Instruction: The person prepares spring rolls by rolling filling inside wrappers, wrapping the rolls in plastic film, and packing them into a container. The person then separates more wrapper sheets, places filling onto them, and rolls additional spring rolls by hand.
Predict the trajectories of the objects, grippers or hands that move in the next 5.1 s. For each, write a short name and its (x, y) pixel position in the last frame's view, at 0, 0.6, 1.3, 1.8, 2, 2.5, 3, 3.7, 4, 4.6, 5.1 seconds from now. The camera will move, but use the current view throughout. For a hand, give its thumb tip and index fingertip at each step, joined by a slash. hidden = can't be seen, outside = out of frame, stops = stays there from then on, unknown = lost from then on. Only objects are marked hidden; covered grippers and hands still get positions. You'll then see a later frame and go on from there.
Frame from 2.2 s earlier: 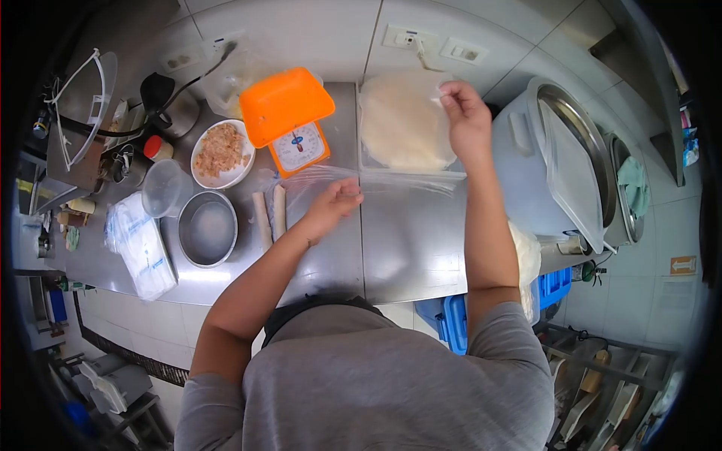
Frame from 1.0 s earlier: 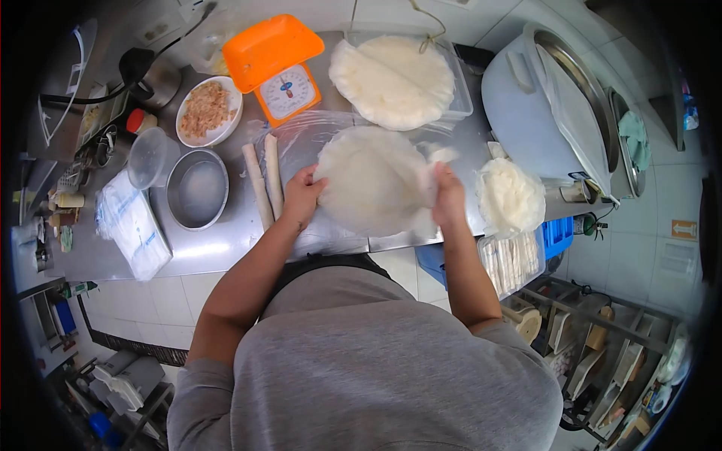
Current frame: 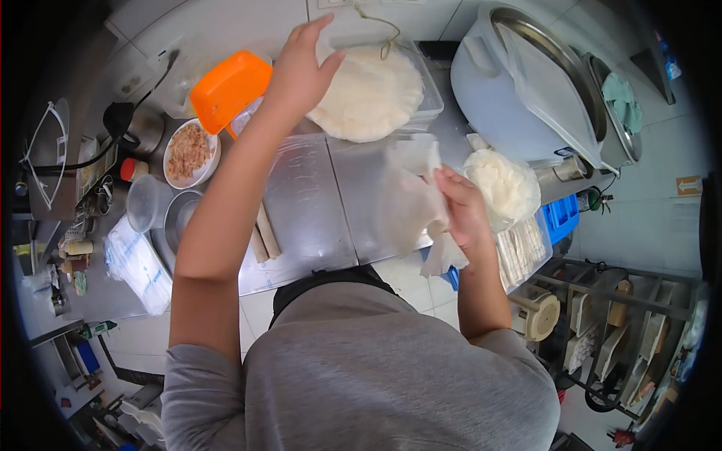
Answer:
thin round spring roll wrapper: (415, 197) (340, 198) (341, 210) (342, 208) (342, 207) (337, 207) stops
portion of pink minced filling: hidden hidden hidden hidden hidden hidden hidden (183, 161) (163, 123) (210, 93) (230, 86)
left hand: (338, 47)/(328, 18) (306, 227)/(302, 204) (305, 246)/(299, 217) (319, 252)/(299, 216) (319, 252)/(298, 217) (318, 252)/(296, 217) (275, 266)/(262, 239) (209, 321)/(196, 311) (196, 302)/(185, 291) (195, 312)/(184, 302) (216, 320)/(208, 312)
right hand: (439, 169)/(418, 163) (377, 185)/(394, 149) (400, 170)/(409, 151) (384, 181)/(391, 155) (379, 180)/(388, 153) (383, 189)/(385, 168) (260, 194)/(247, 175) (186, 153)/(176, 147) (172, 126)/(168, 119) (214, 81)/(213, 75) (229, 73)/(235, 69)

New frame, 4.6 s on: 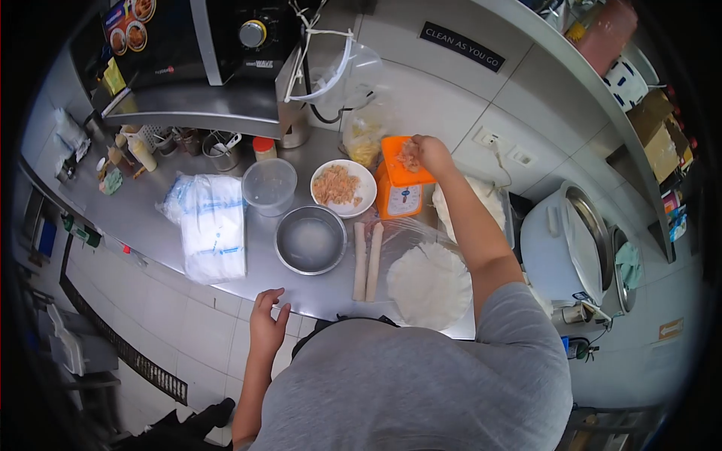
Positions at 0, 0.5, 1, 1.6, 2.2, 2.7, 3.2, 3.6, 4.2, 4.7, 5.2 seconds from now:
portion of pink minced filling: (410, 157) (411, 159) (412, 156) (411, 161) (408, 158) (428, 293) (427, 299) (433, 299) (448, 304) (447, 302) (425, 298)
left hand: (288, 307)/(282, 292) (281, 326)/(275, 314) (270, 356)/(265, 349) (270, 355)/(265, 350) (273, 355)/(267, 350) (419, 304)/(428, 282) (418, 305)/(425, 289) (420, 304)/(428, 289) (440, 306)/(441, 297) (429, 310)/(435, 292) (412, 301)/(415, 290)
right hand: (412, 150)/(412, 144) (413, 148)/(414, 148) (417, 143)/(418, 140) (343, 181)/(340, 167) (397, 166)/(397, 158) (423, 300)/(423, 282) (428, 308)/(428, 283) (434, 309)/(434, 293) (449, 314)/(451, 300) (454, 314)/(458, 299) (426, 302)/(425, 296)

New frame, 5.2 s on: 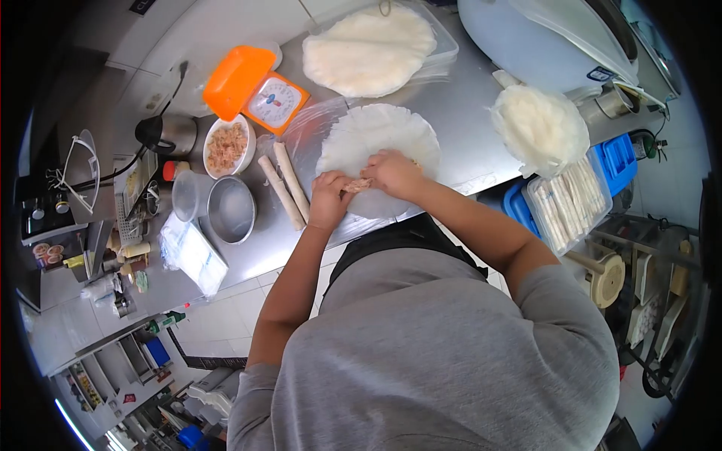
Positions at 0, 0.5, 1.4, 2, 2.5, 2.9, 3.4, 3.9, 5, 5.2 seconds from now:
portion of pink minced filling: (361, 184) (370, 179) (388, 176) (398, 173) (403, 172) (370, 182) (364, 184) (360, 184) (387, 177) (389, 176)
left hand: (355, 194)/(351, 180) (353, 193)/(348, 181) (386, 183)/(383, 173) (412, 176)/(411, 165) (386, 187)/(384, 172) (359, 194)/(356, 180) (337, 195)/(334, 183) (339, 192)/(336, 183) (386, 182)/(385, 173) (394, 183)/(394, 170)
right hand: (370, 186)/(367, 179) (362, 194)/(341, 174) (401, 180)/(388, 158) (423, 174)/(415, 155) (435, 178)/(428, 150) (375, 192)/(368, 182) (362, 190)/(359, 184) (349, 187)/(348, 181) (407, 181)/(394, 160) (407, 180)/(394, 148)

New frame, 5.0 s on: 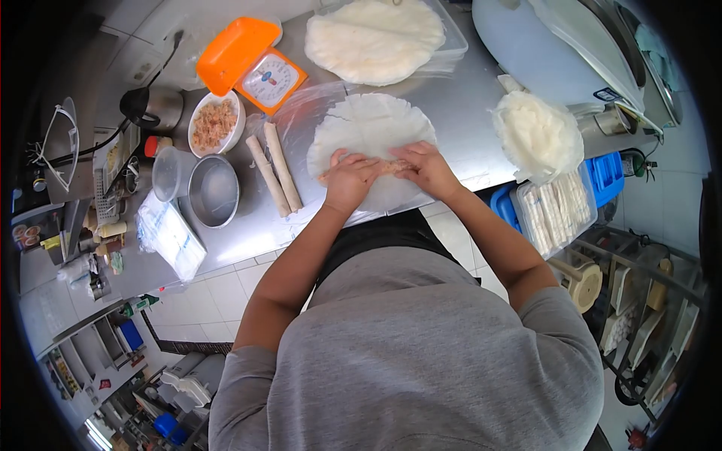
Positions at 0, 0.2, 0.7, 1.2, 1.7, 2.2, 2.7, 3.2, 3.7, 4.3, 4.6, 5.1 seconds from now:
thin round spring roll wrapper: (372, 141) (372, 141) (372, 149) (365, 141) (368, 144) (380, 146) (378, 148) (380, 154) (381, 148) (369, 150) (358, 157) (358, 131)
left hand: (380, 174)/(380, 164) (389, 175)/(390, 162) (349, 208)/(351, 192) (329, 160)/(326, 158) (346, 165)/(341, 155) (362, 119)/(384, 114) (361, 119)/(382, 115) (361, 118)/(383, 113) (362, 122)/(372, 107) (391, 182)/(386, 164) (349, 197)/(337, 174) (336, 204)/(321, 181)
right hand: (402, 175)/(392, 152) (402, 173)/(394, 140) (424, 198)/(414, 179) (410, 143)/(409, 137) (383, 167)/(384, 152) (333, 189)/(333, 171) (342, 193)/(349, 174) (392, 186)/(400, 169) (406, 130)/(401, 124) (419, 136)/(410, 131) (330, 133)/(323, 122) (212, 224)/(203, 199)

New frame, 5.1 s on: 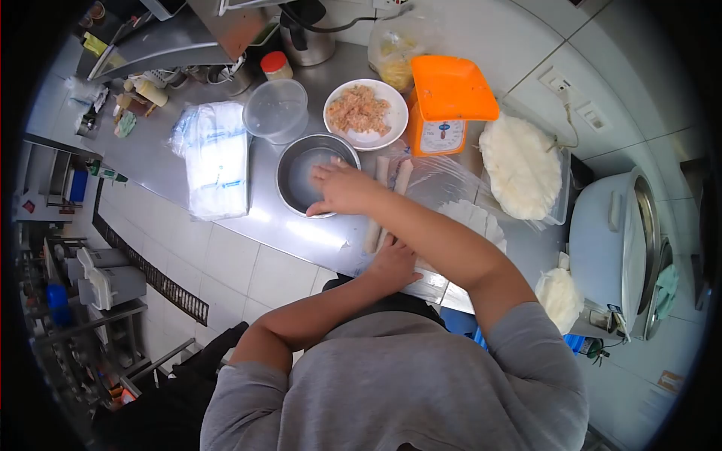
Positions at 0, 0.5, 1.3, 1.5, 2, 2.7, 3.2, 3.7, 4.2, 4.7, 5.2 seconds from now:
thin round spring roll wrapper: (465, 228) (466, 236) (458, 242) (453, 247) (454, 246) (457, 243) (470, 244) (460, 246) (472, 251) (473, 247) (472, 242)
left hand: (420, 275)/(419, 248) (412, 274)/(411, 251) (452, 229)/(456, 209) (445, 222)/(453, 204) (444, 219)/(449, 206) (440, 219)/(446, 206) (446, 216)/(451, 205) (445, 218)/(452, 204) (456, 278)/(459, 266) (432, 253)/(435, 245) (443, 254)/(455, 245)
right hand: (305, 210)/(308, 175) (428, 257)/(428, 229) (457, 255)/(468, 218) (445, 244)/(460, 206) (448, 218)/(461, 192) (462, 223)/(468, 208) (487, 257)/(507, 230) (457, 222)/(477, 194) (474, 287)/(480, 274) (493, 276)/(493, 269) (486, 267)/(485, 261)

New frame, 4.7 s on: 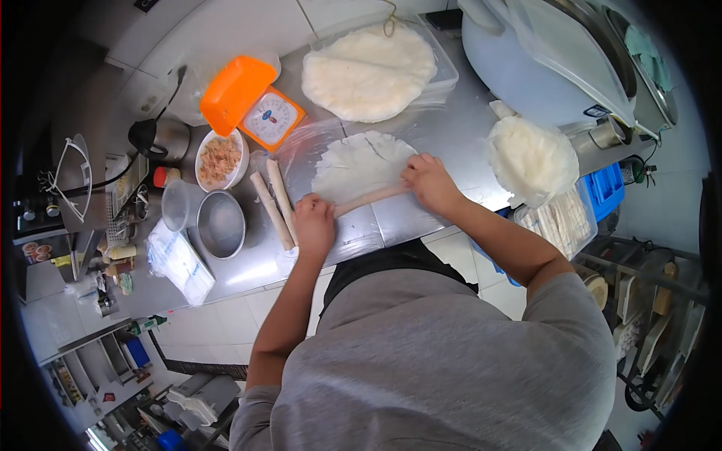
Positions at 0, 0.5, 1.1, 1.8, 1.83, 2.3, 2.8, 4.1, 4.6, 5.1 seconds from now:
thin round spring roll wrapper: (365, 178) (365, 174) (361, 166) (359, 161) (360, 161) (359, 159) (354, 155) (339, 135) (284, 173) (231, 206)
left hand: (334, 212)/(332, 204) (349, 204)/(353, 189) (345, 195)/(345, 184) (354, 189)/(361, 171) (354, 189)/(360, 170) (351, 178)/(354, 158) (347, 164)/(345, 152) (342, 150)/(341, 127) (255, 169)/(253, 150) (261, 197)/(255, 193)
right hand: (411, 186)/(405, 181) (400, 184)/(394, 179) (393, 174)/(391, 169) (391, 168)/(383, 165) (390, 168)/(382, 164) (378, 160)/(373, 153) (370, 157)/(362, 153) (355, 144)/(343, 126) (328, 183)/(323, 172) (217, 253)/(214, 204)

